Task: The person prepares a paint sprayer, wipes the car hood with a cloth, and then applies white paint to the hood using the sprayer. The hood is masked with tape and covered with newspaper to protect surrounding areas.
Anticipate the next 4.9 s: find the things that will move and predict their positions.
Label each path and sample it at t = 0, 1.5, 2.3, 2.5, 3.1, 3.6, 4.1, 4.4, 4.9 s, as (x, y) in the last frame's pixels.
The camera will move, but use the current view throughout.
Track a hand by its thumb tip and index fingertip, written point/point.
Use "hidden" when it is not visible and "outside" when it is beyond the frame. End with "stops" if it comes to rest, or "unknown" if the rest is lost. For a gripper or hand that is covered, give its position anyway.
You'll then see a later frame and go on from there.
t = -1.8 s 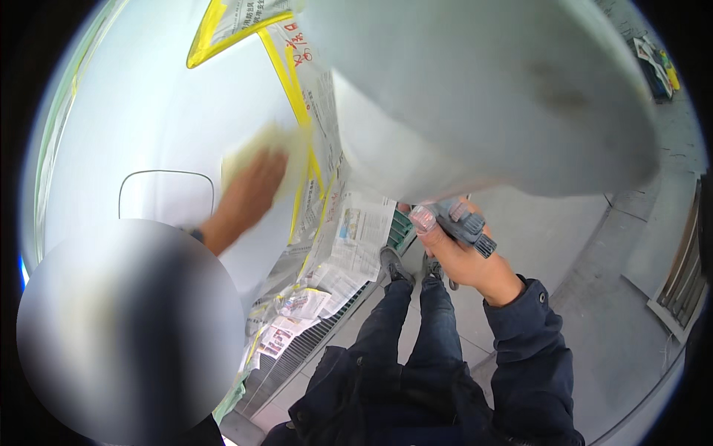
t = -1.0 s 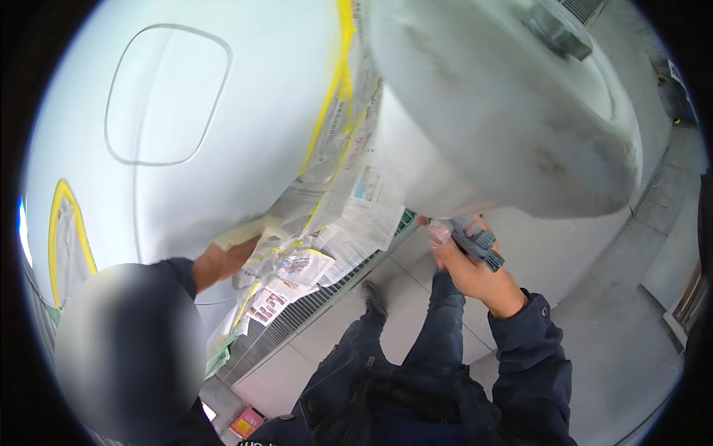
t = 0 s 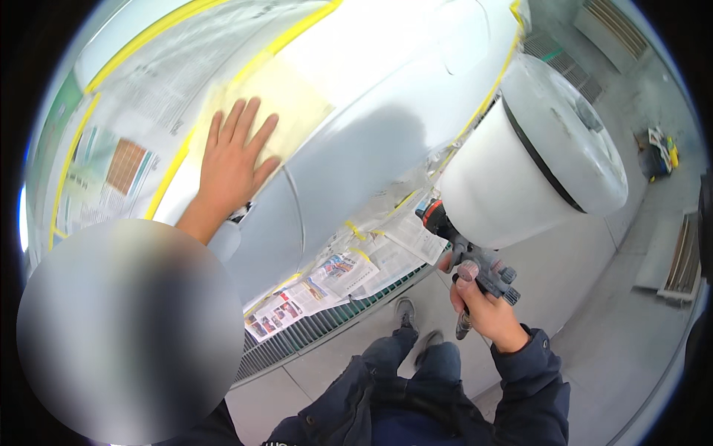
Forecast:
paint spray gun with white cup: (490, 201) (184, 174) (124, 314) (122, 322) (121, 340) (122, 345) (129, 336) (143, 322) (340, 316)
pale yellow wiping cloth: (265, 117) (157, 290) (148, 346) (153, 348) (144, 349) (144, 353) (149, 349) (149, 330) (205, 186)
pinkish air hose: (461, 332) (244, 330) (166, 383) (160, 383) hidden hidden hidden hidden (292, 394)
left hand: (273, 156)/(276, 115) (175, 287)/(153, 275) (157, 344)/(144, 342) (164, 346)/(151, 344) (157, 348)/(143, 345) (153, 344)/(141, 341) (164, 337)/(152, 329) (174, 325)/(161, 313) (245, 214)/(233, 179)
right hand: (460, 269)/(446, 267) (202, 246)/(216, 245) (142, 346)/(151, 340) (138, 351)/(146, 344) (137, 367)/(138, 354) (136, 368)/(137, 355) (142, 366)/(145, 356) (162, 364)/(161, 341) (300, 366)/(303, 344)

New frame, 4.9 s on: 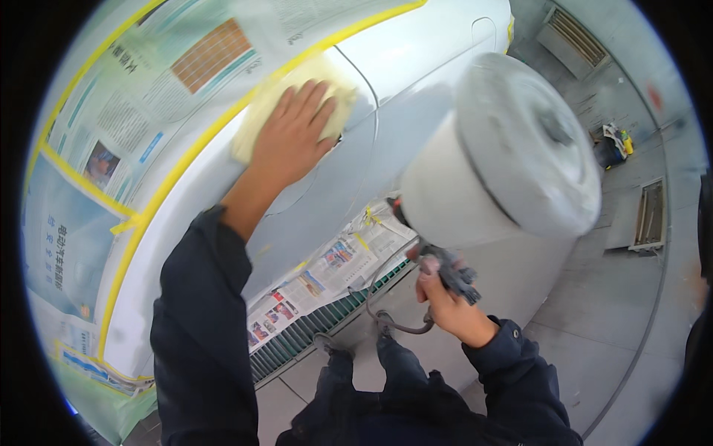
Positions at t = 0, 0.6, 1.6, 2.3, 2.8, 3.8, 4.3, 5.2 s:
paint spray gun with white cup: (462, 201) (468, 219) (373, 267) (357, 284) (325, 312) (335, 303) (342, 275) (339, 256)
pale yellow wiping cloth: (292, 106) (294, 185) (231, 246) (229, 236) (150, 352) (219, 303) (211, 335) (270, 294)
pinkish air hose: (401, 327) (408, 316) (341, 344) (332, 349) (317, 359) (318, 340) (329, 330) (329, 331)
left hand: (332, 139)/(331, 102) (291, 226)/(302, 187) (244, 261)/(241, 245) (266, 240)/(250, 228) (161, 343)/(144, 351) (237, 299)/(227, 297) (204, 334)/(204, 328) (256, 296)/(257, 285)
right hand: (414, 280)/(411, 256) (435, 267)/(425, 262) (350, 300)/(350, 283) (339, 320)/(339, 301) (318, 335)/(316, 314) (331, 319)/(330, 303) (334, 295)/(333, 286) (332, 281)/(331, 276)

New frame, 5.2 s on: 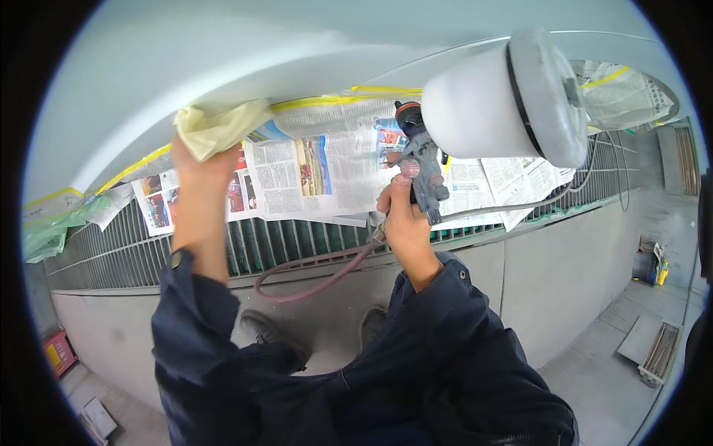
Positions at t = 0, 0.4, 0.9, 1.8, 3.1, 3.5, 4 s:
paint spray gun with white cup: (457, 123) (417, 126) (320, 129) (194, 148) (131, 169) (132, 174) (212, 208)
pale yellow wiping cloth: (221, 126) (205, 209) (207, 229) (206, 317) (142, 310) (117, 192) (73, 176)
pinkish air hose: (306, 293) (270, 286) (267, 258) (199, 279) (174, 282) (154, 298) (181, 328)
left hand: (186, 110)/(206, 91) (178, 204)/(190, 190) (199, 234)/(207, 217) (201, 348)/(199, 336) (141, 337)/(145, 322) (105, 197)/(114, 183) (86, 154)/(76, 163)
right hand: (398, 171)/(392, 160) (366, 164)/(363, 163) (290, 169)/(295, 168) (188, 190)/(194, 180) (136, 210)/(146, 191) (134, 226)/(145, 219) (186, 255)/(214, 228)

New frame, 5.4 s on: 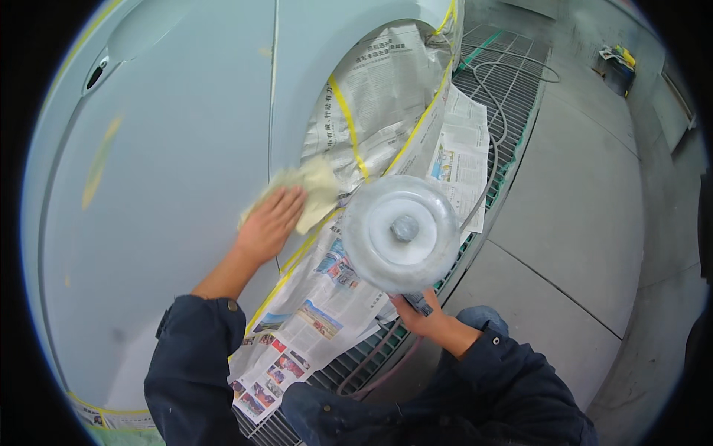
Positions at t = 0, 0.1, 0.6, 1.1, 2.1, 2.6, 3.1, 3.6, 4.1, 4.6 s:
paint spray gun with white cup: (403, 251) (401, 248) (372, 240) (341, 252) (627, 229) (653, 277) (653, 288) (640, 310) (581, 227) (407, 242)
pale yellow wiping cloth: (303, 192) (290, 234) (378, 343) (380, 365) (384, 396) (381, 401) (376, 399) (367, 392) (355, 391) (406, 425)
pinkish air hose: (379, 379) (382, 380) (389, 382) (387, 388) (442, 375) (450, 393) (447, 394) (424, 404) (422, 378) (406, 391)
left hand: (288, 225)/(299, 203) (285, 254)/(288, 241) (375, 329)/(369, 320) (394, 326)/(399, 309) (375, 366)/(378, 356) (376, 379)/(377, 365) (377, 377)/(372, 356) (375, 371)/(366, 357) (358, 370)/(348, 355) (402, 414)/(387, 401)
right hand: (388, 295)/(388, 274) (387, 295)/(388, 273) (376, 293)/(377, 274) (365, 317)/(366, 278) (570, 276)/(572, 264) (605, 316)/(610, 306) (598, 325)/(604, 315) (585, 353)/(587, 335) (541, 285)/(534, 273) (409, 295)/(401, 290)

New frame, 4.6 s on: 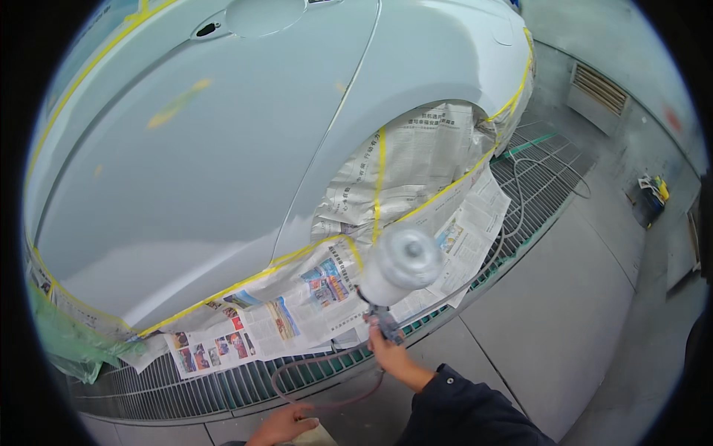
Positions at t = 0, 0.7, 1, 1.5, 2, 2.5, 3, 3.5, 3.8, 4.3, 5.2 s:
paint spray gun with white cup: (387, 282) (324, 305) (331, 304) (318, 287) (268, 299) (316, 278) (280, 296) (333, 274) (295, 283) (203, 328) (167, 323)
pale yellow wiping cloth: (315, 435) outside outside (281, 433) (262, 432) (262, 422) (270, 420) (242, 430) (254, 424) outside (245, 440)
pinkish air hose: (329, 404) (315, 416) (308, 417) (264, 414) (254, 411) (270, 410) (261, 405) (286, 418) (271, 421) (224, 422) (202, 403)
left hand: (316, 423)/(309, 408) outside/(329, 435) outside/(341, 435) outside/(320, 439) outside/(294, 445) (297, 437)/(297, 431) (303, 436)/(302, 429) outside/(276, 438) outside/(281, 439) outside outside
right hand: (369, 325)/(365, 319) (331, 348)/(330, 332) (328, 343)/(328, 335) (309, 328)/(314, 326) (270, 336)/(272, 337) (307, 314)/(311, 312) (279, 332)/(283, 330) (324, 314)/(328, 311) (289, 324)/(294, 321) (205, 358)/(214, 357) (176, 351)/(183, 348)

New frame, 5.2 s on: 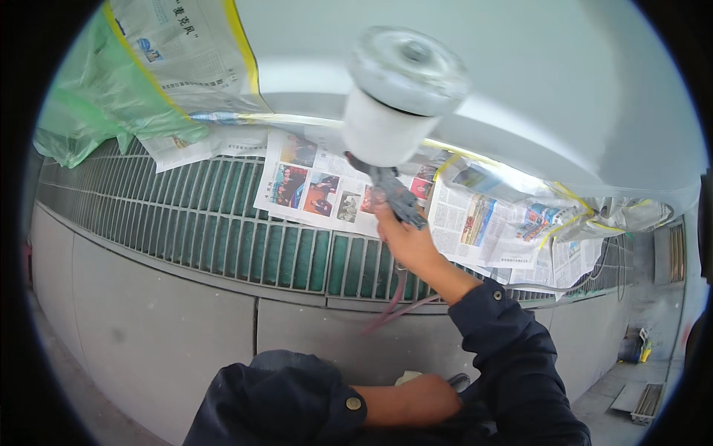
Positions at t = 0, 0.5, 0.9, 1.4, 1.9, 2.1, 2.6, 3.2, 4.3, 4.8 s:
paint spray gun with white cup: (382, 139) (532, 205) (580, 237) (614, 262) (598, 248) (568, 233) (336, 147) (351, 95) (620, 252) (638, 261)
pale yellow wiping cloth: (409, 378) (378, 341) (369, 370) (411, 319) (380, 367) (309, 373) (192, 355) (191, 334) (481, 305) (506, 317)
pinkish air hose: (384, 316) (456, 335) (479, 345) (508, 336) (483, 352) (427, 371) (274, 346) (278, 339) (539, 342) (557, 339)
left hand: (437, 411)/(434, 409) (405, 349)/(407, 337) (399, 358)/(402, 344) (431, 325)/(433, 319) (398, 346)/(386, 332) (323, 359)/(317, 344) (193, 335)/(189, 325) (198, 315)/(197, 297) (500, 317)/(506, 297) (522, 333)/(524, 315)
right hand: (376, 200)/(374, 196) (509, 245)/(500, 247) (558, 267)/(551, 264) (591, 279)/(589, 274) (572, 275)/(564, 268) (536, 271)/(526, 262) (320, 222)/(329, 206) (346, 186)/(345, 178) (597, 276)/(590, 273) (614, 275)/(612, 270)

